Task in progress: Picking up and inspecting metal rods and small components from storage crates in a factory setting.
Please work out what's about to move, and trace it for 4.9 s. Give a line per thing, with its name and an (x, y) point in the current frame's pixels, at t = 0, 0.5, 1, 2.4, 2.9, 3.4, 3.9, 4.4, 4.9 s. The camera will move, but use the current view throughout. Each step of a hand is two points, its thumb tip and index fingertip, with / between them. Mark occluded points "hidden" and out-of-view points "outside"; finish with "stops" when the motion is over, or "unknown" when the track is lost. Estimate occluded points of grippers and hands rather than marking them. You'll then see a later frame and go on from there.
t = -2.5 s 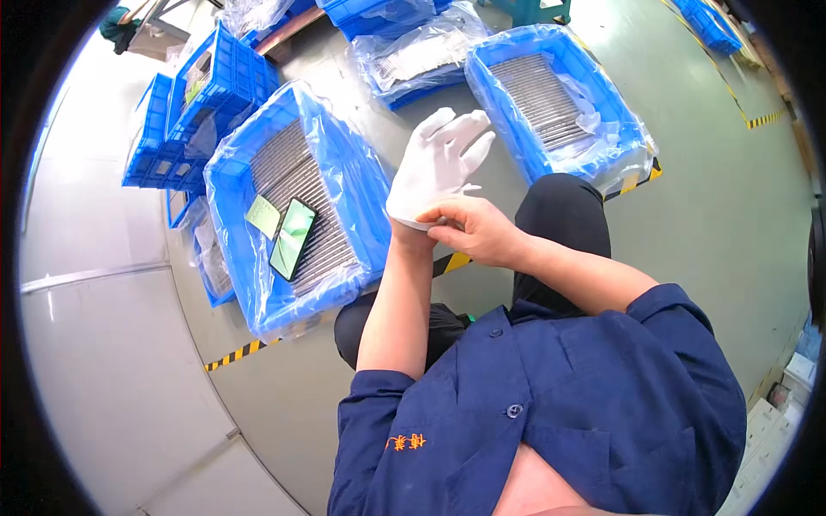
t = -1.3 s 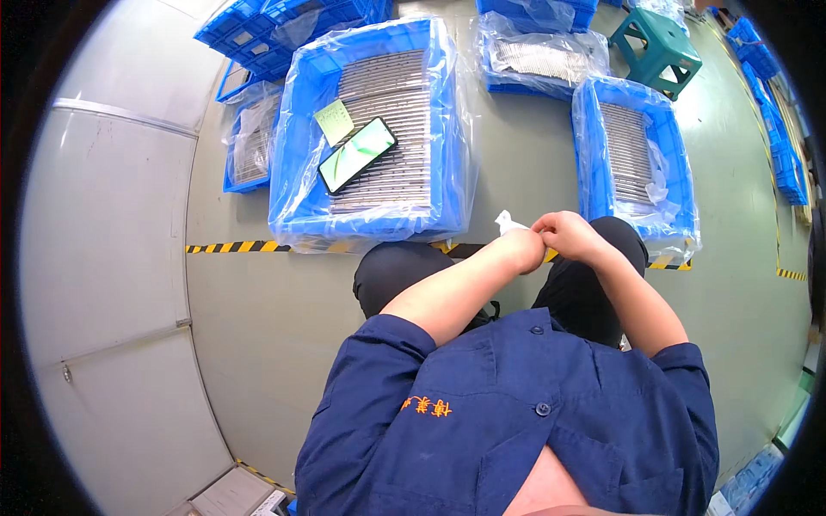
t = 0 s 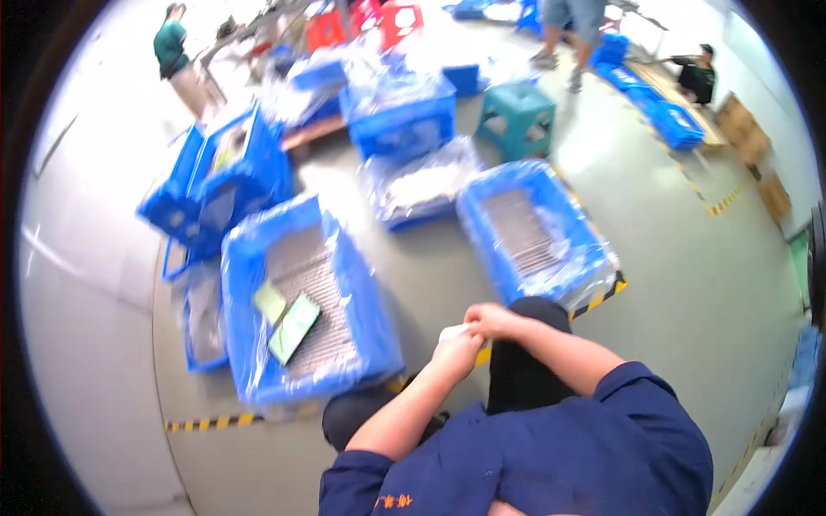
left hand: (474, 349)/(481, 339) (484, 342)/(497, 339) (514, 370)/(526, 368) (537, 238)/(538, 239) (534, 227)/(533, 219) (486, 206)/(490, 203) (452, 185)/(483, 159) (468, 183)/(505, 159) (471, 185)/(510, 159)
right hand: (469, 331)/(467, 324) (489, 325)/(490, 319) (503, 329)/(501, 326) (538, 265)/(533, 263) (526, 267)/(520, 264) (498, 284)/(490, 279) (489, 287)/(479, 283) (510, 249)/(497, 245) (504, 267)/(503, 265)

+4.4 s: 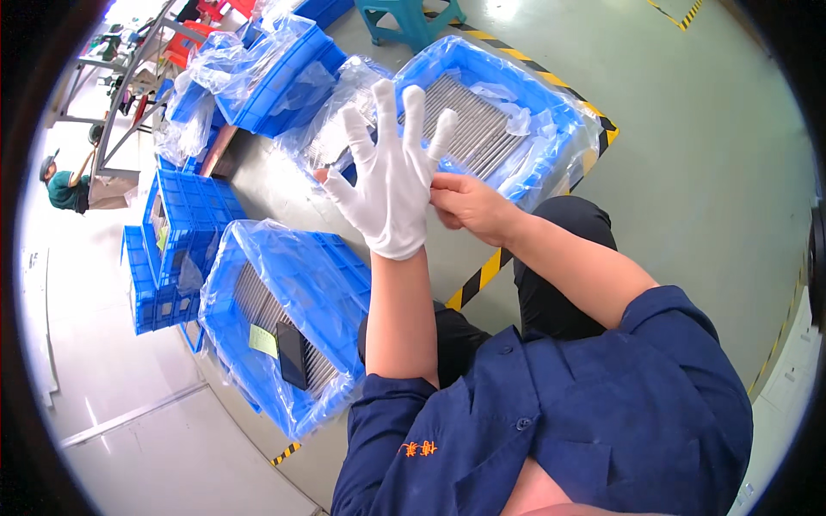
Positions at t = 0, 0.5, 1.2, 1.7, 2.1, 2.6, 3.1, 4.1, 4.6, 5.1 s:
bunch of metal rods: hidden hidden hidden (502, 150) (502, 153) (499, 153) (487, 136) (452, 223) (489, 231) (480, 232)
left hand: (311, 170)/(340, 105) (310, 177)/(341, 105) (485, 229)/(515, 203) (496, 172)/(488, 153) (485, 167)/(478, 159) (486, 172)/(478, 168) (483, 160)/(478, 162) (479, 269)/(484, 240) (507, 281)/(521, 250) (492, 294)/(527, 262)
right hand: (428, 189)/(413, 190) (432, 214)/(432, 209) (497, 189)/(481, 192) (621, 140)/(612, 136) (632, 137)/(621, 133) (621, 137)/(611, 134) (611, 136)/(600, 133) (468, 162)/(453, 172) (526, 77)/(517, 91) (447, 184)/(442, 211)

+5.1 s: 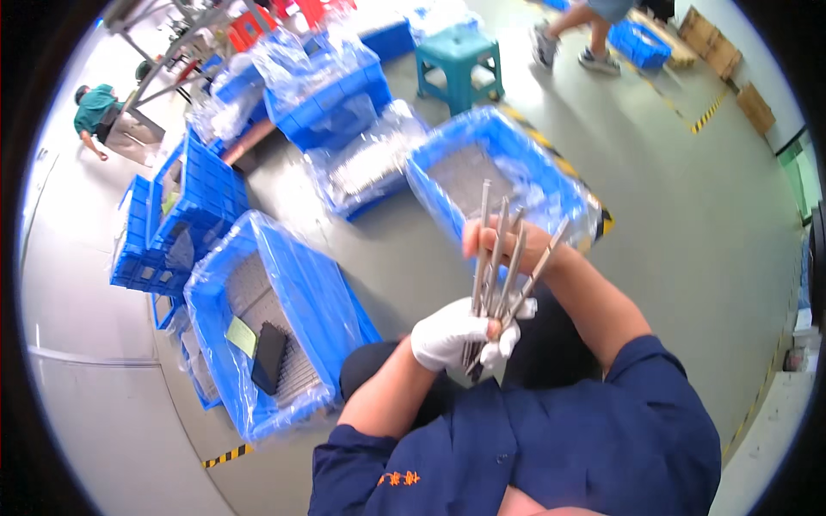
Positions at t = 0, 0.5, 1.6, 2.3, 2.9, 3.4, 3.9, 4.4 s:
bunch of metal rods: (497, 277) (472, 287) (494, 335) (475, 261) (443, 238) (450, 243) (449, 244) (460, 256)
small metal ring gauge: hidden hidden (519, 270) (537, 248) (525, 218) (512, 189) (505, 202) (532, 209)
left hand: (500, 327)/(528, 311) (457, 258)/(488, 269) (528, 378)/(526, 379) (483, 290)/(491, 292) (455, 269)/(460, 262) (454, 276)/(459, 267) (454, 282)/(458, 266) (457, 285)/(459, 277)
right hand: (481, 231)/(467, 255) (470, 313)/(471, 313) (477, 252)/(461, 267) (524, 225)/(521, 237) (486, 237)/(472, 226) (515, 197)/(500, 177) (505, 211)/(494, 188) (538, 220)/(522, 195)

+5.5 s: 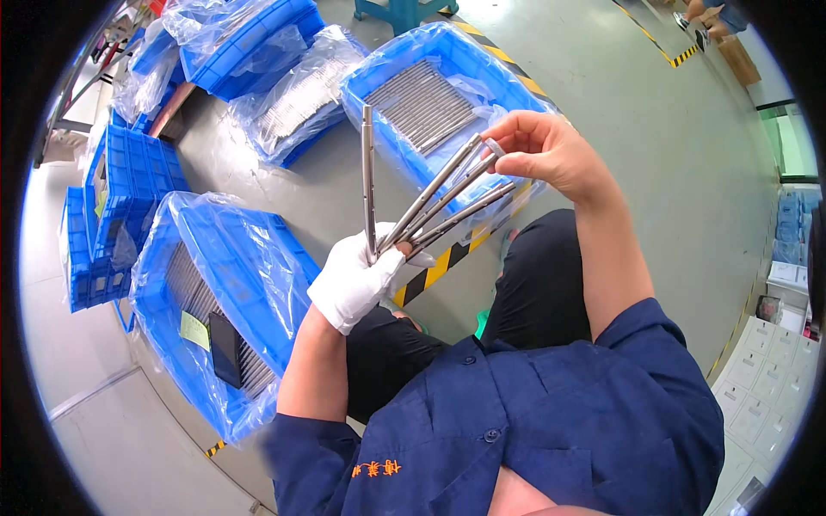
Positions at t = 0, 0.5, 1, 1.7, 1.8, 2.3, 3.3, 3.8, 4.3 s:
bunch of metal rods: (416, 213) (422, 213) (432, 216) (471, 248) (470, 251) (474, 254) (465, 196) (395, 183) (387, 168)
small metal ring gauge: (494, 148) (498, 136) (494, 147) (501, 160) (501, 166) (545, 118) hidden hidden hidden
left hand: (409, 243)/(412, 238) (416, 251)/(422, 250) (419, 252)/(424, 249) (440, 286)/(446, 282) (439, 288)/(444, 284) (449, 290)/(448, 285) (348, 215)/(390, 196) (419, 230)/(425, 238) (396, 220)/(403, 207)
right hand: (499, 166)/(484, 137) (502, 148)/(481, 128) (497, 158)/(482, 133) (511, 169)/(479, 153) (513, 186)/(484, 157) (546, 135)/(530, 112) (422, 193)/(429, 206) (437, 137)/(434, 139) (437, 202)/(410, 192)

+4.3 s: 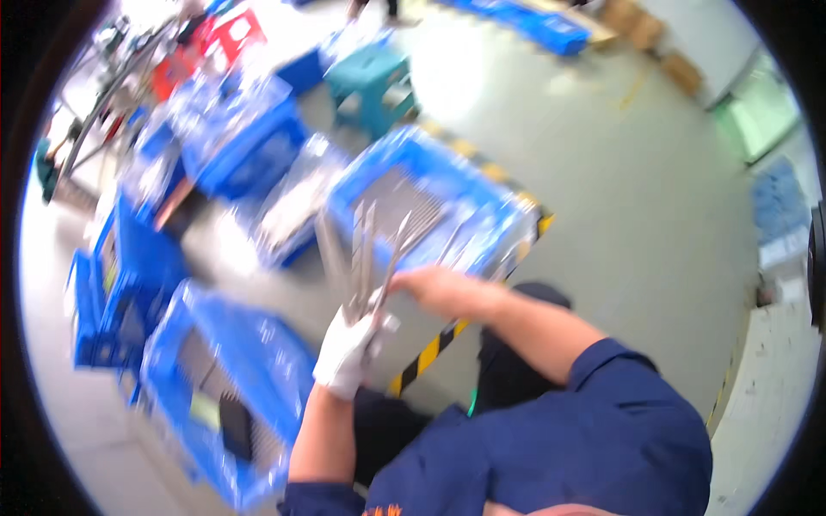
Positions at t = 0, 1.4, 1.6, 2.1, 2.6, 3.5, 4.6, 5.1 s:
bunch of metal rods: (364, 273) (375, 291) (380, 296) (380, 296) (396, 301) (433, 337) (443, 329) (437, 344)
small metal ring gauge: hidden (454, 214) (446, 248) (440, 253) (445, 244) (446, 246) (450, 251) (482, 183)
left hand: (376, 315)/(381, 304) (374, 331)/(378, 328) (380, 330)/(382, 334) (380, 329)/(382, 332) (388, 334)/(390, 332) (410, 354)/(421, 371) (423, 348)/(414, 384) (434, 372)/(446, 380)
right hand: (409, 297)/(387, 291) (457, 234)/(440, 208) (453, 257)/(433, 232) (449, 266)/(431, 240) (450, 255)/(435, 235) (454, 256)/(432, 240) (455, 269)/(434, 246) (488, 195)/(468, 177)

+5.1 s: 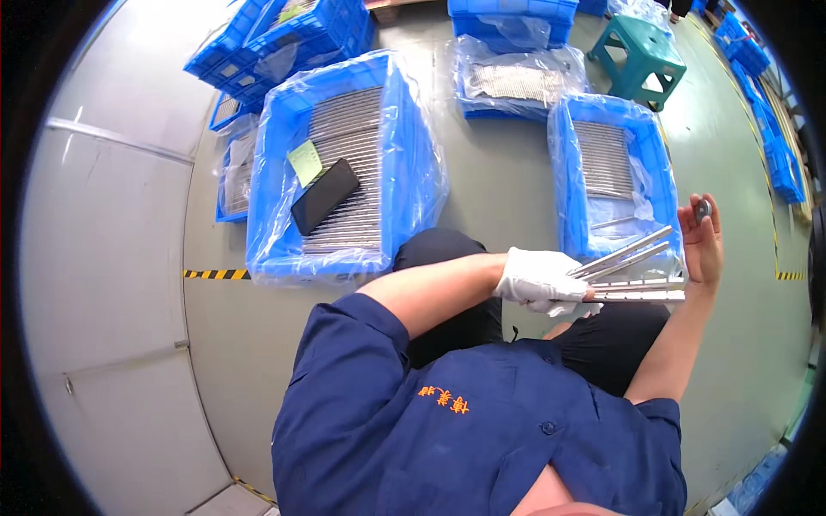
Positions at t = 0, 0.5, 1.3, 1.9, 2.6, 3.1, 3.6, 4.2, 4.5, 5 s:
bunch of metal rods: (609, 276) (305, 122) (360, 138) (360, 141) (361, 141) (358, 141) hidden hidden hidden hidden
small metal ring gauge: (702, 209) (682, 197) (669, 196) (665, 195) (660, 195) (662, 195) (661, 194) (659, 198) (660, 197) (679, 210)
black smartphone: (325, 196) (325, 196) (325, 196) (325, 196) (325, 196) (325, 196) (325, 196) (340, 201) (337, 178) (360, 105)
left hand: (595, 294)/(580, 310) (293, 151)/(294, 142) (334, 149)/(341, 140) (342, 156)/(345, 136) (353, 160)/(364, 125) (352, 153)/(352, 123) (341, 151)/(341, 130) (328, 210)/(355, 176) (338, 202)/(339, 151) (359, 130)/(354, 87)
right hand: (700, 220)/(696, 195) (684, 200)/(679, 185) (672, 200)/(669, 188) unknown

